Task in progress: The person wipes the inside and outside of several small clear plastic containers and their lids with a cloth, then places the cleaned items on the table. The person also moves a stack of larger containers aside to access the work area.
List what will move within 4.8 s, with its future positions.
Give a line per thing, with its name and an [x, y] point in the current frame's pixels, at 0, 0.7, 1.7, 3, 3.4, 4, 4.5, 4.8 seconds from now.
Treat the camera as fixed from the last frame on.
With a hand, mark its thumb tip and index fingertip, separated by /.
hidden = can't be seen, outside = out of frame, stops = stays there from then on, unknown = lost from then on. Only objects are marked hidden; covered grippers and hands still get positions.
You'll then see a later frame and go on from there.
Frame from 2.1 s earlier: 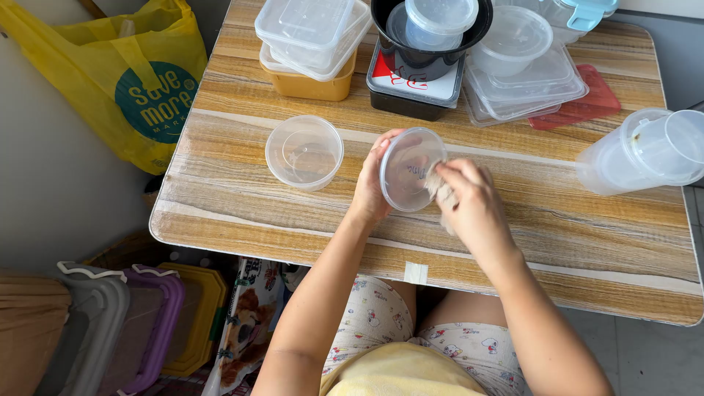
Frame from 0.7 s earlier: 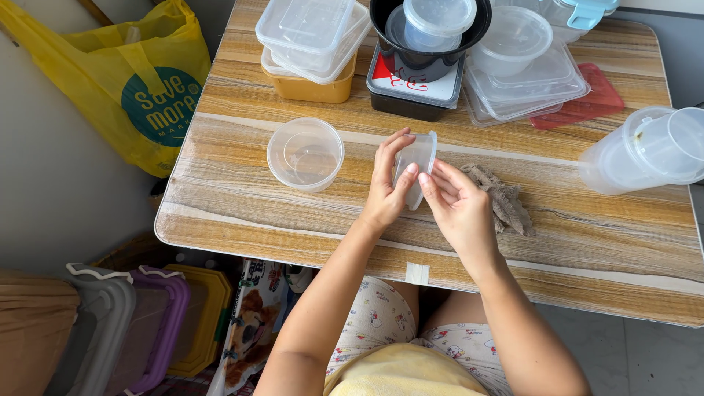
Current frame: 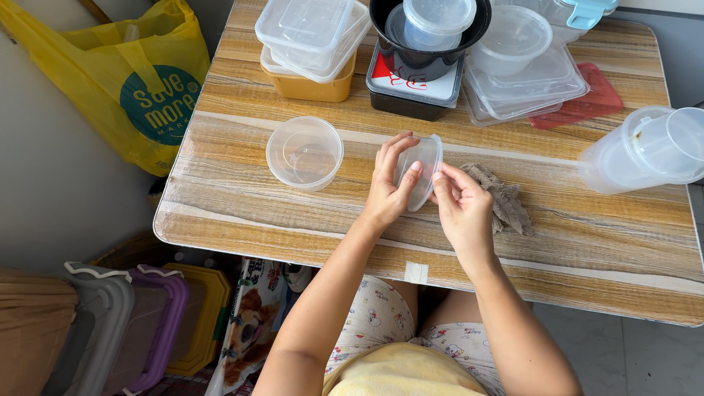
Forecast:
small clear round plastic tub: [411, 171] [396, 163] [410, 161] [404, 174] stops
clear round lid with blue writing: [426, 173] [444, 172] [492, 170] [425, 182] [455, 193] [449, 205] [461, 207] [459, 203]
beige cloth: [498, 200] [498, 200] [498, 200] [514, 198] [478, 194] [458, 204] [483, 196] [479, 196]
left hand: [420, 166]/[416, 140] [388, 148]/[392, 131] [382, 146]/[386, 142] [394, 164]/[419, 145] [431, 176]/[450, 152] [421, 182]/[457, 168] [417, 188]/[451, 166] [423, 192]/[452, 168]
right hand: [438, 178]/[437, 164] [471, 171]/[470, 162] [541, 174]/[531, 166] [503, 190]/[518, 171] [465, 200]/[470, 165] [449, 219]/[444, 183] [471, 199]/[479, 168] [467, 197]/[473, 165]

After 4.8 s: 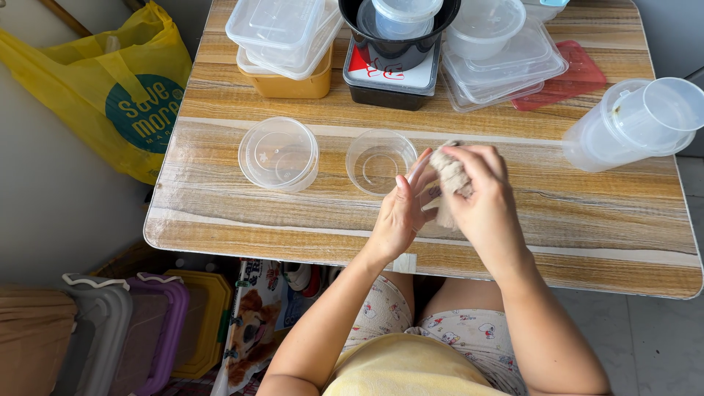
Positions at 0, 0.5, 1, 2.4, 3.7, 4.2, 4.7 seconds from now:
clear round lid with blue writing: [436, 187] [428, 190] [430, 179] [432, 185] [416, 176] [425, 184] [411, 174]
beige cloth: [450, 178] [436, 188] [439, 196] [446, 173] [457, 175] [406, 194] [451, 199]
left hand: [397, 179]/[428, 153] [382, 168]/[430, 145] [377, 166]/[417, 138] [388, 175]/[421, 146] [357, 165]/[397, 134] [361, 173]/[415, 145] [351, 171]/[395, 135]
right hand: [442, 181]/[445, 148] [430, 199]/[424, 165] [435, 205]/[431, 170] [442, 180]/[444, 143] [454, 181]/[452, 146] [410, 210]/[393, 174] [446, 204]/[444, 169]

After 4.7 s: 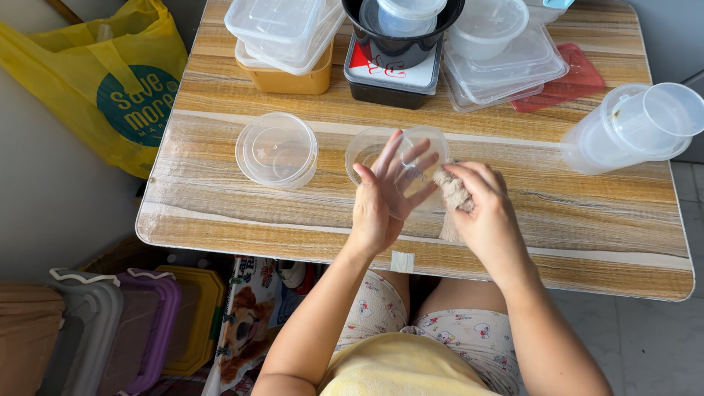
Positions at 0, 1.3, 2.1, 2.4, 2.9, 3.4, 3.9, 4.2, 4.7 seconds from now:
clear round lid with blue writing: [415, 171] [410, 160] [424, 189] [422, 179] [433, 187] [435, 187] [435, 185] [429, 180] [420, 172]
beige cloth: [454, 196] [488, 206] [466, 217] [457, 212] [465, 182] [425, 218] [456, 193] [429, 229] [461, 206]
left hand: [355, 166]/[399, 131] [352, 137]/[388, 123] [441, 173]/[449, 155] [391, 156]/[422, 132] [407, 160]/[444, 139] [380, 148]/[445, 141] [399, 155]/[442, 137] [387, 147]/[429, 133] [371, 144]/[415, 124]
right hand: [448, 202]/[447, 166] [477, 203]/[471, 177] [453, 217]/[450, 187] [444, 209]/[444, 182] [453, 182]/[465, 150] [423, 231]/[408, 195] [450, 199]/[449, 162] [439, 242]/[412, 217] [473, 216]/[449, 182]

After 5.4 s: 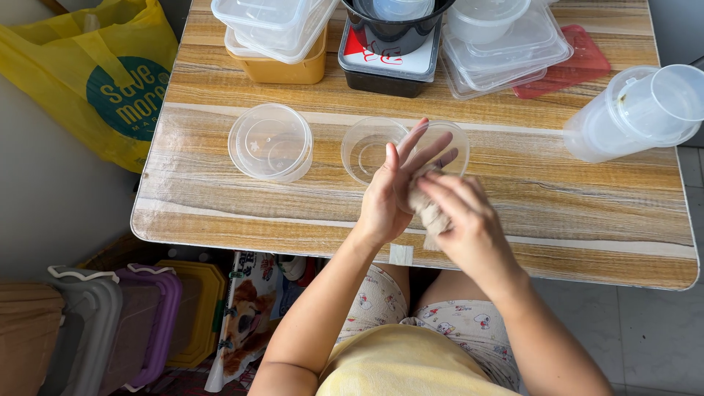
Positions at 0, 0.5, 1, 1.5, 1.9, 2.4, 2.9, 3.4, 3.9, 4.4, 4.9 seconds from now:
small clear round plastic tub: [375, 152] [375, 152] [375, 152] [375, 152] [386, 159] [405, 171] [412, 169] [426, 179] [413, 155] [427, 177] [423, 179]
clear round lid with blue writing: [432, 166] [429, 169] [472, 191] [454, 218] stops
beige cloth: [430, 206] [441, 197] [545, 185] [511, 190] [473, 192] [434, 164] [459, 170] [451, 175] [486, 172] [442, 198] [429, 227]
left hand: [386, 146]/[425, 119] [380, 150]/[421, 123] [472, 201]/[479, 166] [390, 165]/[376, 154] [360, 153]/[350, 151] [403, 167]/[407, 140] [393, 163]/[398, 139] [437, 176]/[427, 142] [377, 148]/[384, 121] [417, 176]/[416, 147] [417, 163]/[426, 135]
right hand: [427, 217]/[420, 183] [439, 203]/[432, 172] [542, 175]/[552, 151] [505, 181]/[513, 155] [464, 186]/[470, 162] [430, 174]/[423, 138] [439, 162]/[448, 156] [446, 176]/[448, 153] [480, 159]/[499, 146] [447, 173]/[425, 164] [416, 228]/[408, 201]

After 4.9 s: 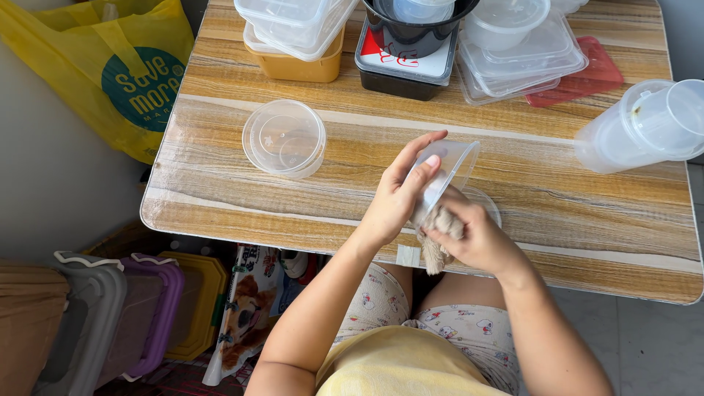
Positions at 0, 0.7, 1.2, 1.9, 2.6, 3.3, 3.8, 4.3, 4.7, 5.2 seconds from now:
small clear round plastic tub: [442, 180] [450, 183] [440, 181] [459, 149] [443, 176] [461, 176] [454, 190] [446, 180] [454, 188] [439, 183]
beige cloth: [440, 229] [451, 235] [439, 237] [476, 188] [505, 161] [467, 219] [459, 241] [436, 239] [469, 227] [435, 244]
left hand: [434, 164]/[443, 136] [443, 176]/[450, 142] [428, 164]/[437, 139] [454, 144]/[451, 108] [430, 151]/[449, 134] [448, 200]/[450, 140] [467, 204]/[466, 155] [457, 190]/[452, 143] [464, 204]/[461, 159] [449, 190]/[447, 146]
right hand: [427, 230]/[421, 202] [447, 215]/[435, 196] [431, 236]/[420, 208] [483, 163]/[462, 147] [457, 194]/[437, 168] [477, 199]/[459, 177] [465, 212]/[446, 192] [432, 233]/[423, 213] [486, 197]/[462, 178] [430, 238]/[421, 211]

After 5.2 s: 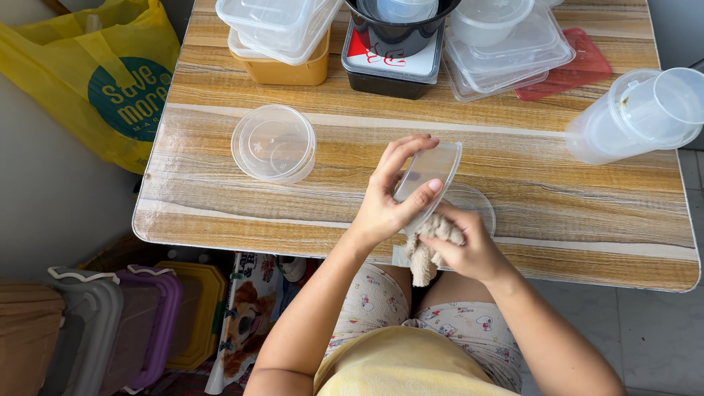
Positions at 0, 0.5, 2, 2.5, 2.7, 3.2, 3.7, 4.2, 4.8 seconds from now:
small clear round plastic tub: [429, 183] [441, 177] [430, 185] [425, 183] [416, 181] [368, 161] [369, 161] [388, 172] [389, 167]
beige cloth: [430, 243] [457, 216] [458, 217] [452, 220] [441, 226] [434, 180] [435, 190] [420, 183] [415, 191]
left hand: [439, 190]/[435, 145] [428, 219]/[441, 141] [425, 183]/[432, 156] [423, 176]/[427, 151] [413, 168]/[418, 143] [324, 138]/[350, 117] [324, 141]/[352, 120] [387, 173]/[387, 142] [404, 185]/[399, 150]
right hand: [425, 238]/[415, 211] [464, 198]/[447, 179] [467, 188]/[448, 169] [458, 201]/[445, 180] [439, 213]/[431, 185] [426, 186]/[432, 166] [442, 162]/[446, 154] [448, 163]/[436, 150] [440, 171]/[428, 163]

